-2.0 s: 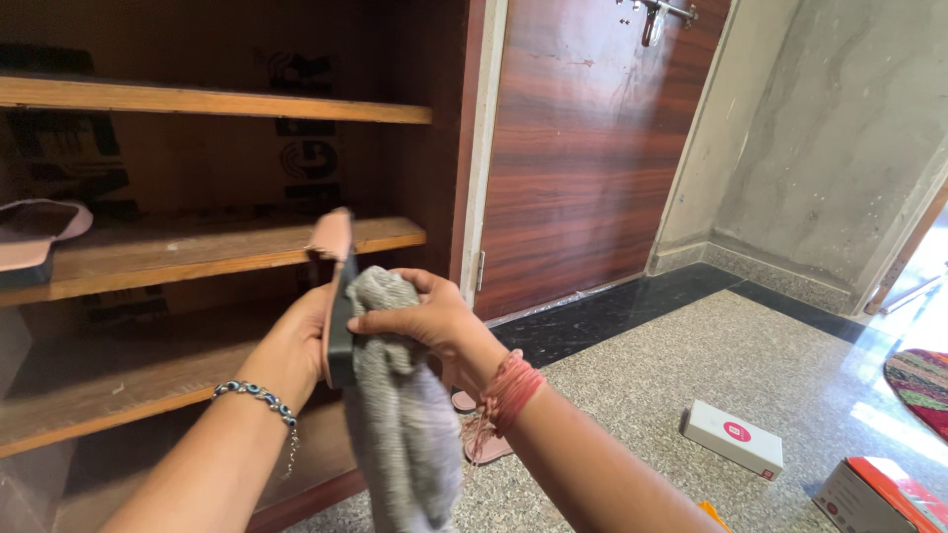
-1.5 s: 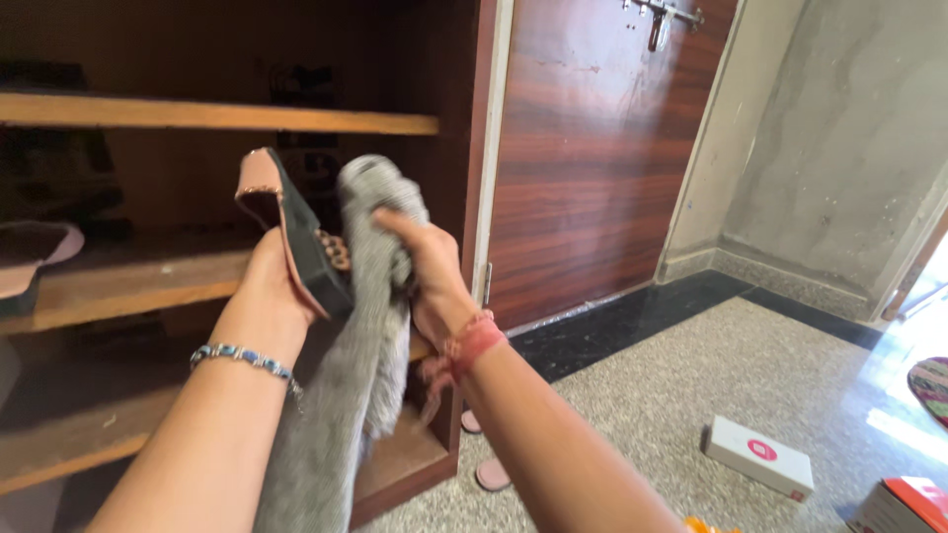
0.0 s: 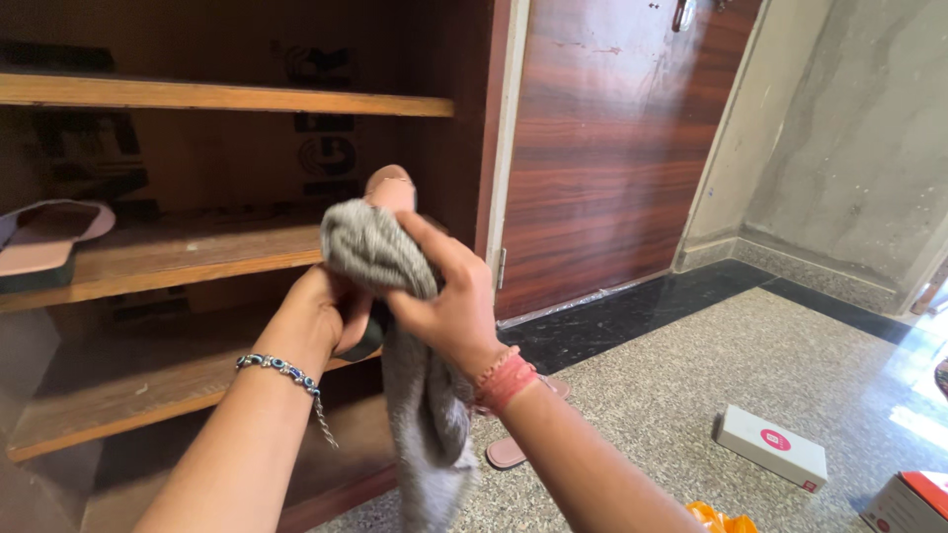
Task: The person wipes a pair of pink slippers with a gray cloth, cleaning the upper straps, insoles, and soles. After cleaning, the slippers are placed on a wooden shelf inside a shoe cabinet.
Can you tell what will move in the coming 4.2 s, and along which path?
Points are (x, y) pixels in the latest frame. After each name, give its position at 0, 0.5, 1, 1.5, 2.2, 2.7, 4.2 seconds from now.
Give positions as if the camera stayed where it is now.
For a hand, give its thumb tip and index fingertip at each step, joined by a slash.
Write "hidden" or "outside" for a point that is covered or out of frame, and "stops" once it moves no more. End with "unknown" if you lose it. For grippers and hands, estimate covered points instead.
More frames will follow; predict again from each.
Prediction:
pink slipper with black sole: (382, 207) (401, 281) (363, 265) (436, 262) (386, 250) (378, 237) (347, 218)
gray knitted cloth: (415, 348) (427, 318) (424, 346) (473, 318) (420, 315) (457, 322) (413, 329)
left hand: (361, 245)/(365, 248) (407, 261)/(418, 272) (370, 229)/(375, 227) (431, 257)/(439, 287) (404, 233)/(411, 239) (378, 228)/(388, 257) (354, 218)/(367, 222)
right hand: (389, 277)/(402, 208) (471, 216)/(496, 183) (394, 256)/(415, 199) (544, 172)/(554, 153) (440, 218)/(459, 175) (448, 197)/(455, 172) (394, 222)/(421, 163)

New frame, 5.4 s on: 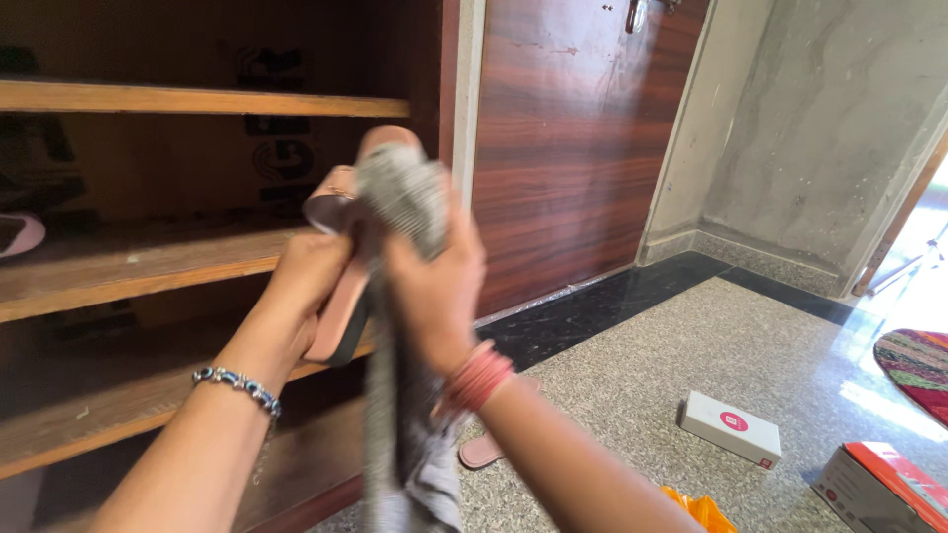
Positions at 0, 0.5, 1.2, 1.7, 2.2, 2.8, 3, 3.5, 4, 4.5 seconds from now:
pink slipper with black sole: (350, 252) (356, 264) (362, 296) (328, 282) (277, 244) (316, 193) (308, 197) (355, 159) (309, 163) (349, 197)
gray knitted cloth: (397, 348) (389, 337) (401, 347) (364, 356) (389, 363) (379, 349) (386, 361) (381, 330) (377, 375) (400, 333)
left hand: (358, 233)/(366, 259) (371, 242)/(379, 261) (370, 235)/(387, 242) (311, 218)/(361, 238) (251, 203)/(322, 201) (327, 174)/(351, 180) (316, 192)/(339, 191) (323, 189)/(346, 185) (287, 172)/(319, 167) (320, 198)/(352, 183)
right hand: (397, 223)/(432, 160) (410, 226)/(442, 157) (394, 234)/(410, 166) (360, 248)/(383, 180) (337, 258)/(360, 205) (373, 226)/(406, 176) (347, 238)/(378, 180) (381, 194)/(402, 159) (328, 268)/(346, 185) (422, 195)/(441, 162)

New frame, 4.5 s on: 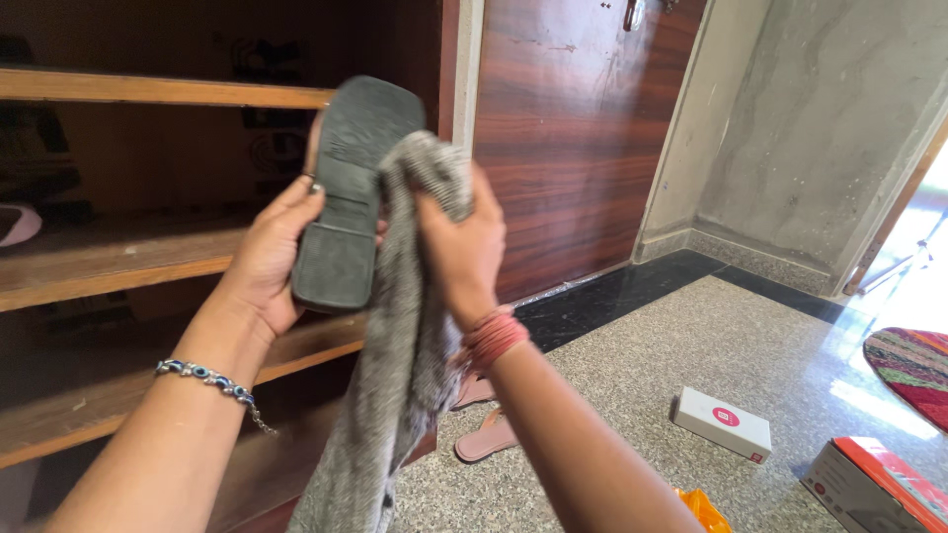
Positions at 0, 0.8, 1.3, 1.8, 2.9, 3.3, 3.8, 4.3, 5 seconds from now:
pink slipper with black sole: (350, 190) (378, 216) (347, 238) (387, 248) (364, 274) (361, 270) (357, 257) (366, 250) (351, 214)
gray knitted cloth: (400, 326) (456, 304) (419, 352) (458, 324) (452, 269) (479, 257) (426, 220) (482, 260) (451, 280)
left hand: (321, 190)/(353, 176) (349, 213)/(385, 192) (331, 216)/(359, 192) (371, 232)/(404, 214) (351, 263)/(390, 243) (330, 267)/(364, 257) (331, 244)/(370, 232) (324, 233)/(377, 223) (314, 200)/(361, 181)
right hand: (423, 188)/(442, 156) (481, 174)/(509, 128) (391, 242)/(416, 170) (496, 179)/(518, 140) (467, 180)/(484, 144) (490, 163)/(518, 134) (412, 204)/(447, 110) (517, 168)/(559, 119) (469, 175)/(501, 115)

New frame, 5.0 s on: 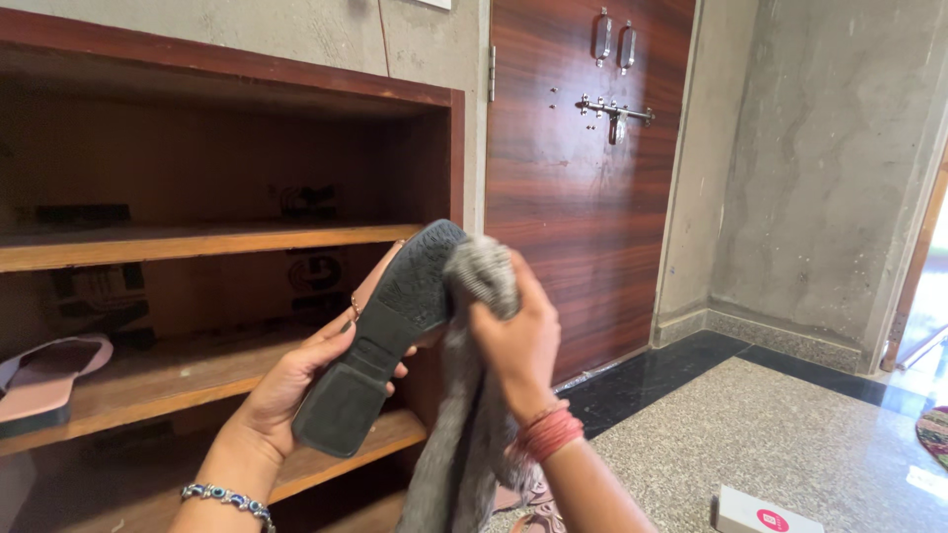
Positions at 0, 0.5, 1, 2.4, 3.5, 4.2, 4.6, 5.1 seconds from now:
pink slipper with black sole: (382, 333) (315, 306) (356, 298) (354, 285) (349, 279) (359, 270) (354, 276) (362, 291)
gray knitted cloth: (467, 385) (384, 438) (420, 429) (420, 425) (438, 422) (424, 411) (426, 409) (435, 413)
left hand: (354, 326)/(390, 304) (290, 299)/(312, 278) (342, 289)/(352, 257) (335, 282)/(344, 244) (335, 283)/(358, 262) (350, 291)/(368, 257) (338, 288)/(354, 250) (341, 301)/(358, 268)
right hand: (476, 296)/(499, 247) (362, 393)/(370, 317) (404, 343)/(424, 289) (413, 336)/(434, 278) (426, 364)/(420, 305) (415, 346)/(414, 281) (419, 348)/(409, 282) (397, 356)/(391, 302)

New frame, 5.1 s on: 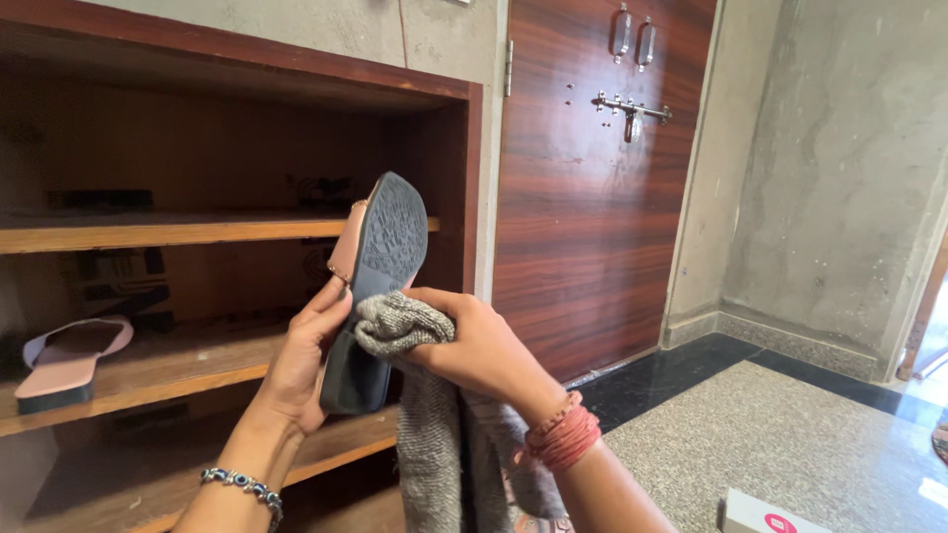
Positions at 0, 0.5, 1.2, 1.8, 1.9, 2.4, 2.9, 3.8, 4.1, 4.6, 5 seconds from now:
pink slipper with black sole: (370, 284) (392, 283) (388, 322) (381, 345) (399, 357) (390, 334) (392, 342) (404, 298) (393, 290) (391, 289) (401, 290)
gray knitted cloth: (440, 407) (453, 407) (456, 392) (470, 387) (498, 373) (431, 425) (472, 395) (471, 389) (449, 407) (438, 407) (442, 397)
left hand: (349, 293)/(366, 261) (363, 297)/(387, 266) (363, 316)/(398, 299) (363, 329)/(399, 318) (374, 344)/(413, 328) (354, 332)/(384, 305) (372, 331)/(408, 314) (404, 350)/(402, 319) (399, 337)/(385, 302) (396, 359)/(400, 314) (384, 367)/(390, 349)
right hand: (404, 349)/(399, 295) (419, 348)/(409, 312) (475, 294)/(489, 246) (473, 290)/(464, 254) (515, 270)/(518, 234) (417, 354)/(418, 287) (488, 303)/(510, 251) (486, 320)/(509, 266) (454, 359)/(466, 295) (446, 354)/(459, 288) (442, 349)/(451, 284)

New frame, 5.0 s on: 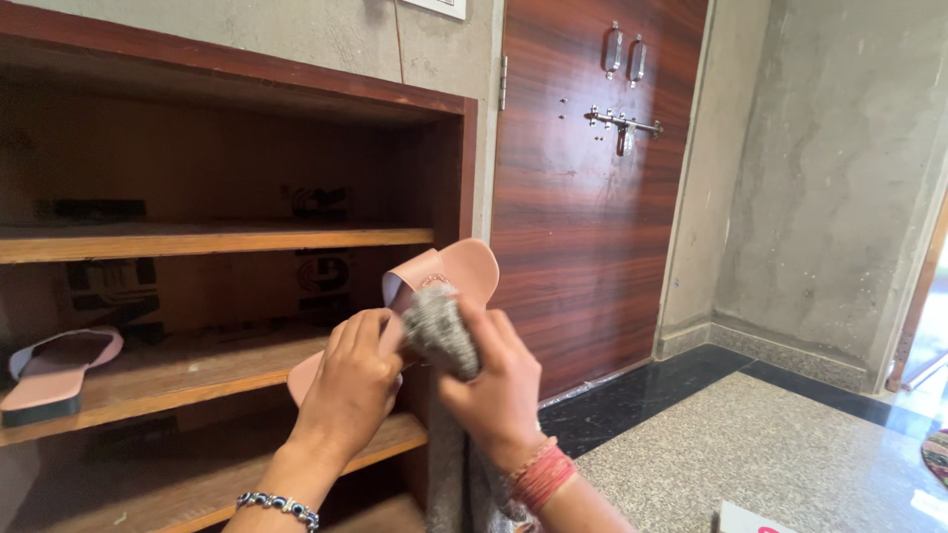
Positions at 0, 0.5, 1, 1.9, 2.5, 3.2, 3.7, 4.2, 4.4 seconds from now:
pink slipper with black sole: (407, 303) (413, 308) (408, 329) (412, 340) (406, 320) (335, 298) (388, 310) (373, 307) (396, 299)
gray knitted cloth: (449, 412) (454, 420) (462, 408) (459, 417) (439, 443) (432, 445) (427, 442) (420, 465) (434, 438)
left hand: (390, 380)/(396, 362) (397, 362)/(401, 334) (402, 377)/(415, 354) (401, 374)/(388, 369) (390, 387)/(380, 377) (313, 305)/(367, 293) (394, 326)/(404, 315) (345, 300)/(383, 320) (372, 307)/(415, 320)
right hand: (450, 363)/(459, 298) (451, 365)/(453, 307) (458, 326)/(453, 309) (461, 340)/(475, 282) (429, 394)/(424, 331) (411, 365)/(429, 301) (404, 349)/(440, 311) (391, 396)/(410, 336) (404, 360)/(434, 306)

